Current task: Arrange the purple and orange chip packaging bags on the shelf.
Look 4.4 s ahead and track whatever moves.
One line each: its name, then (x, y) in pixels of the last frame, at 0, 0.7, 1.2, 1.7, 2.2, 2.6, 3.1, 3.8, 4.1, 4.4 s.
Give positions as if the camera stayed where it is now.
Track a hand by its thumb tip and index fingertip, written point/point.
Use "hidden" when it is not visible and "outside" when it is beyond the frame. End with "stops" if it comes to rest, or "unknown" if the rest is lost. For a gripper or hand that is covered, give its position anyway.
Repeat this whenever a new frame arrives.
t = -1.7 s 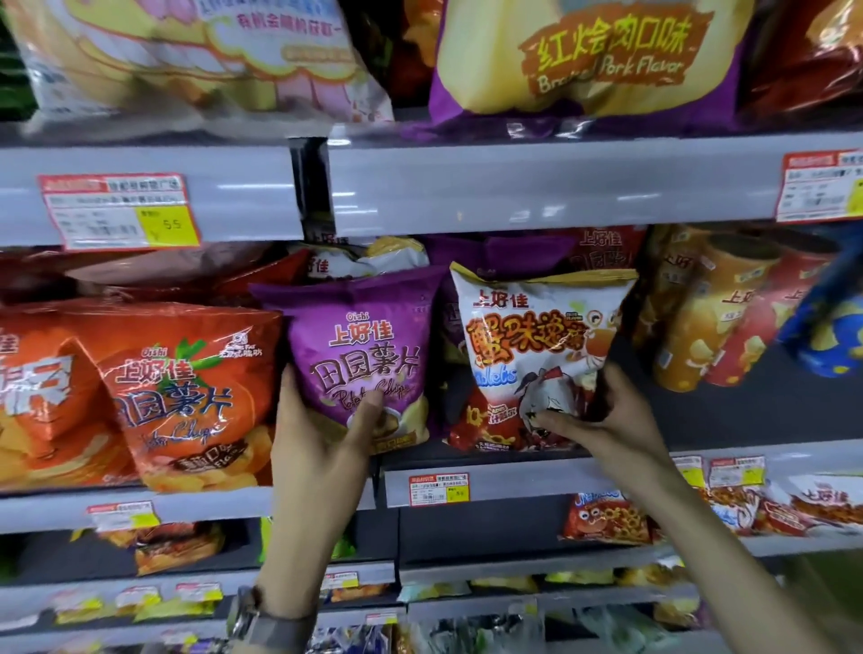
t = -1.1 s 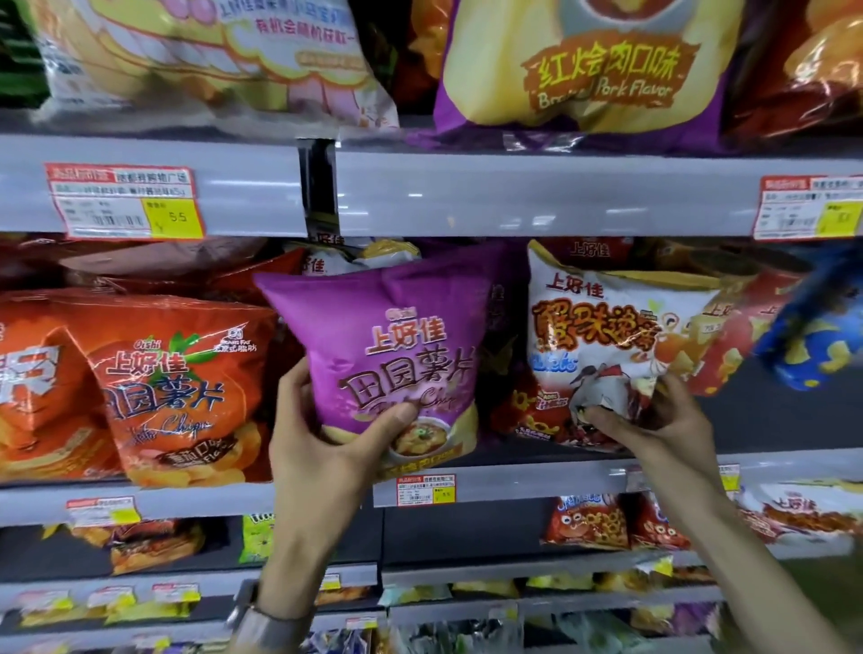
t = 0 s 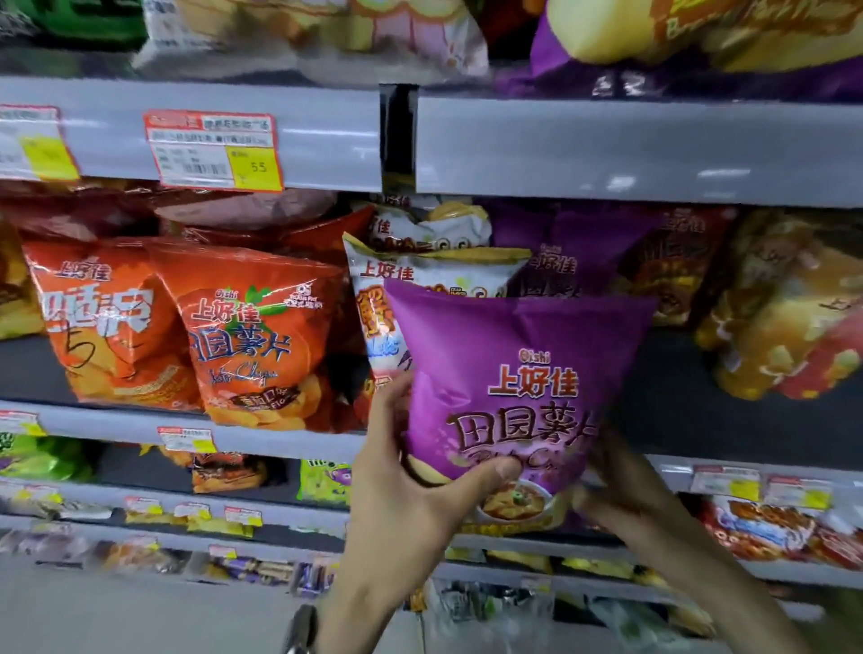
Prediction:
purple Oishi potato chip bag: (515, 411) (598, 336) (583, 336) (593, 347) stops
orange Oishi chip bag marked 5: (108, 324) (108, 324) (108, 324) (108, 324) (108, 324) (117, 321) outside (74, 394) (230, 342) (276, 336)
red-orange Oishi tomato chip bag: (254, 337) (254, 337) (254, 337) (254, 337) (254, 337) (245, 341) (176, 336) (112, 315) stops
left hand: (518, 471)/(434, 379) (586, 369)/(549, 321) (558, 411)/(523, 362) (407, 475)/(414, 418) (128, 429)/(131, 385) (122, 361)/(94, 304) outside (41, 453)/(5, 363) (215, 397)/(157, 322) (258, 386)/(215, 317)
right hand: (538, 461)/(543, 397) (617, 403)/(629, 351) (607, 411)/(617, 378) (476, 498)/(502, 444) (235, 441)/(309, 356) (222, 401)/(316, 325) (175, 388)/(243, 328) (173, 421)/(203, 378) (243, 445)/(274, 393) (278, 418)/(313, 375)

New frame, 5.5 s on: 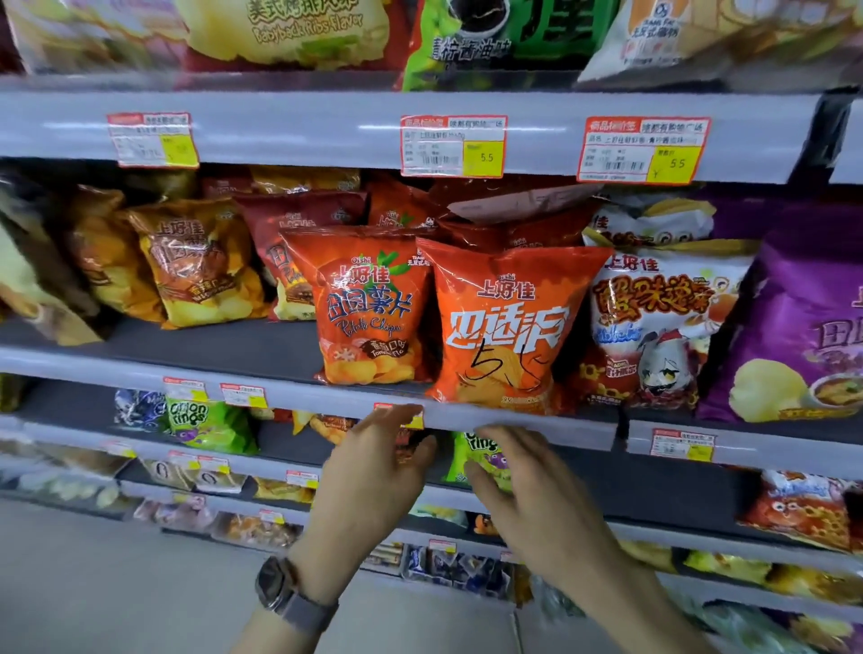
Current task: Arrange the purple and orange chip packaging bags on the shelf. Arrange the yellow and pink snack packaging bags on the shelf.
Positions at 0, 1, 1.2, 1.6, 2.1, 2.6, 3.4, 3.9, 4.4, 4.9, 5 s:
yellow Oishi spicy chip bag: (200, 263) (200, 263) (195, 262) (199, 261) (87, 285) (51, 294) (293, 251) (328, 257) (331, 264) stops
dark red Oishi chip bag: (290, 253) (290, 253) (282, 254) (310, 260) (250, 261) (219, 249) (206, 258) stops
left hand: (433, 431)/(423, 400) (149, 325)/(124, 295) (170, 281)/(147, 267) (176, 257)/(142, 241) (52, 290)/(4, 268) (8, 305)/outside (254, 255)/(231, 241) (281, 258)/(275, 240) (222, 317)/(234, 294) (66, 383)/(73, 351) (27, 396)/(37, 364)
right hand: (468, 459)/(472, 421) (216, 322)/(279, 270) (244, 304)/(313, 268) (272, 291)/(347, 272) (198, 290)/(300, 271) (171, 291)/(259, 272) (239, 337)/(282, 321) (248, 325)/(292, 297) (229, 329)/(272, 306) (95, 365)/(132, 344) (67, 374)/(106, 347)

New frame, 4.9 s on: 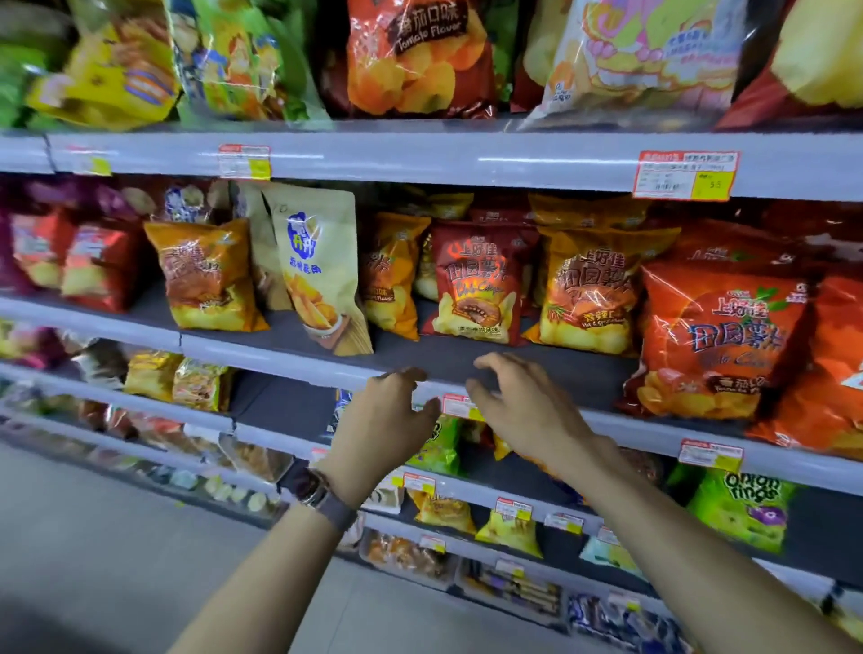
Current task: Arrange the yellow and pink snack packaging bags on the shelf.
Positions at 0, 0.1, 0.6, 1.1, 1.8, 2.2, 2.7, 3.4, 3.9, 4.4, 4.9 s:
cream potato wedge bag marked 10: (318, 267) (318, 267) (318, 267) (312, 268) (296, 267) (224, 259) (104, 295) (102, 297) (216, 270) (253, 263) (253, 262)
yellow Oishi spicy chip bag: (391, 274) (391, 274) (391, 274) (391, 274) (397, 270) (367, 266) (380, 233) stops
yellow Oishi spicy chip bag: (208, 275) (208, 275) (208, 275) (208, 275) (208, 275) (208, 275) (253, 281) (260, 282) (346, 293) (362, 299) (366, 303)
left hand: (438, 392)/(425, 363) (411, 402)/(401, 372) (294, 358)/(289, 337) (299, 289)/(292, 267) (283, 279)/(284, 264) (212, 274)/(210, 256) (90, 313)/(91, 303) (82, 309)/(81, 297) (177, 263)/(180, 254) (217, 265)/(220, 257) (222, 303)/(213, 277)
right hand: (471, 378)/(477, 360) (453, 384)/(460, 361) (381, 342)/(396, 329) (364, 312)/(389, 295) (351, 296)/(397, 278) (344, 302)/(363, 274) (206, 296)/(256, 266) (208, 309)/(250, 280) (296, 316)/(339, 290) (310, 319)/(362, 297) (330, 339)/(364, 321)

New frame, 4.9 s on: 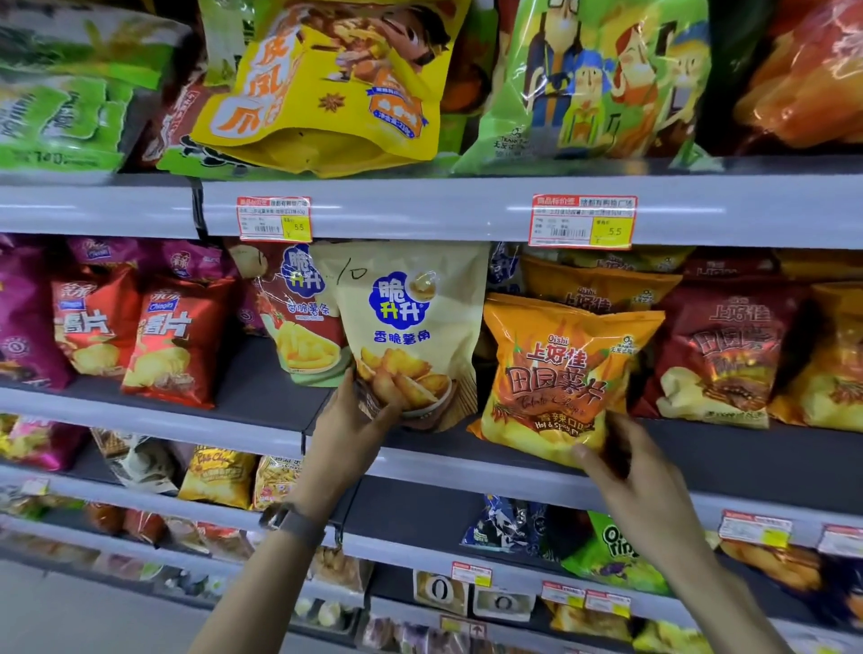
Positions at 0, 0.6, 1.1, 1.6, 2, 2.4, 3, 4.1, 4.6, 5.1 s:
pink Qinqin Moyupian bag: (24, 317) (24, 317) (24, 317) (24, 317) (24, 317) (24, 317) (11, 312) outside outside (40, 303)
red Qinqin potato chip bag: (94, 324) (94, 324) (94, 324) (94, 324) (94, 324) (94, 324) (90, 315) outside outside outside
left hand: (398, 399)/(373, 360) (437, 488)/(420, 445) (315, 533)/(293, 501) (135, 480)/(134, 455) (68, 427)/(77, 415) (18, 378)/(12, 358) outside/(0, 306) outside outside (27, 299)/(61, 299)
right hand: (576, 448)/(598, 414) (505, 487)/(502, 457) (345, 507)/(347, 478) (185, 449)/(206, 434) (120, 406)/(139, 393) (49, 363)/(95, 317) (45, 332)/(137, 302) outside/(33, 298) (42, 335)/(51, 303) (127, 342)/(192, 328)

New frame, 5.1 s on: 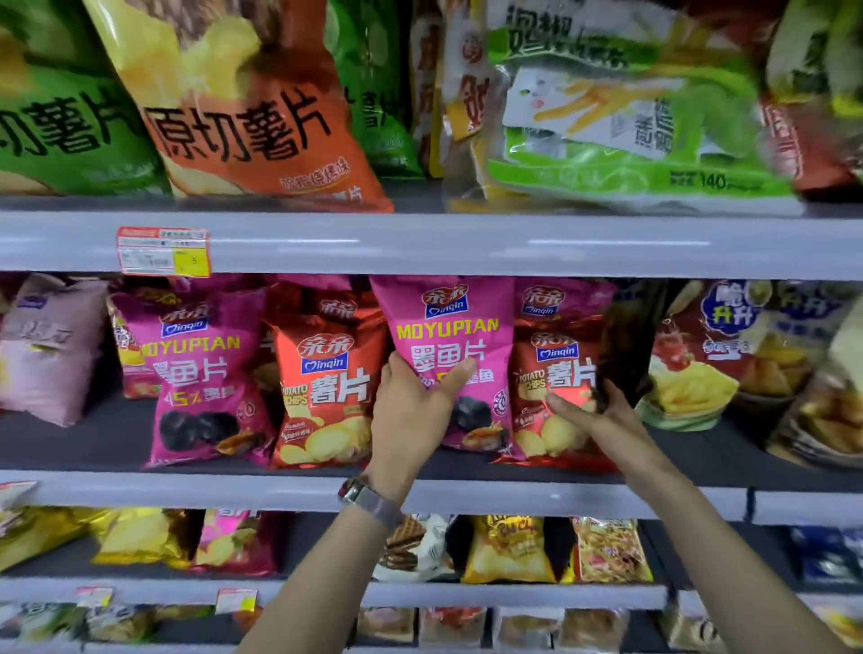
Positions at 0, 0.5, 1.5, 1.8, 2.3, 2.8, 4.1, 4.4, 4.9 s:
pink Qinqin Moyupian bag: (448, 361) (453, 367) (461, 369) stops
red Qinqin potato chip bag: (560, 394) (600, 373) (447, 390) (383, 390) (353, 403) (227, 410) hidden (211, 382) (211, 382)
pink Qinqin Moyupian bag: (200, 375) (200, 375) (200, 375) (201, 377) (201, 372) outside (140, 449) (355, 394) (606, 382)
left hand: (478, 358)/(434, 353) (477, 377)/(435, 369) (284, 410)/(282, 387) (206, 373)/(145, 358) (229, 372)/(173, 364) (39, 428)/outside (163, 457)/(83, 435) (357, 414)/(310, 377) (574, 444)/(546, 381)
right hand: (545, 402)/(577, 377) (590, 403)/(609, 373) (440, 446)/(462, 387) (373, 445)/(408, 381) (338, 461)/(379, 392) (193, 468)/(257, 398) (141, 552)/(185, 436) (334, 467)/(379, 393) (590, 444)/(618, 392)

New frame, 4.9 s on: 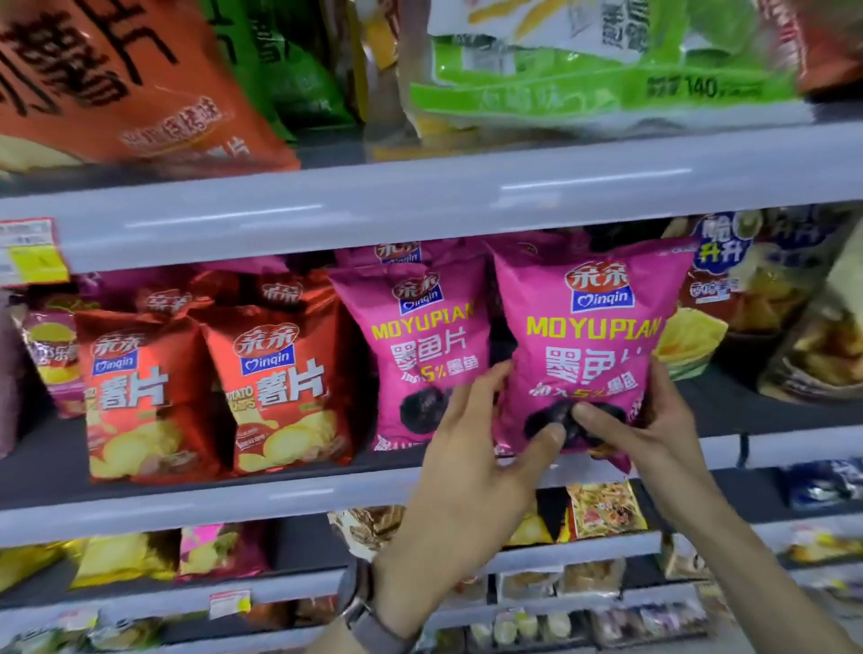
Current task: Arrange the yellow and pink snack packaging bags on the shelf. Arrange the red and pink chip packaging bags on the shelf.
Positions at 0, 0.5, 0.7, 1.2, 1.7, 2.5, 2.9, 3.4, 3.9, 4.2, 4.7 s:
magenta Lay's chip bag: (54, 353) (54, 353) (54, 353) (54, 353) (54, 353) (54, 353) (54, 353) (54, 353) (44, 352) (76, 348) outside
left hand: (555, 423)/(519, 353) (573, 426)/(534, 366) (559, 439)/(528, 384) (524, 482)/(507, 444) outside/(331, 648) outside outside outside outside outside outside
right hand: (574, 417)/(601, 354) (572, 404)/(583, 344) (575, 406)/(595, 350) (585, 473)/(591, 414) (369, 653)/(362, 602) outside outside outside (8, 399)/(101, 347) (34, 374)/(132, 343) outside

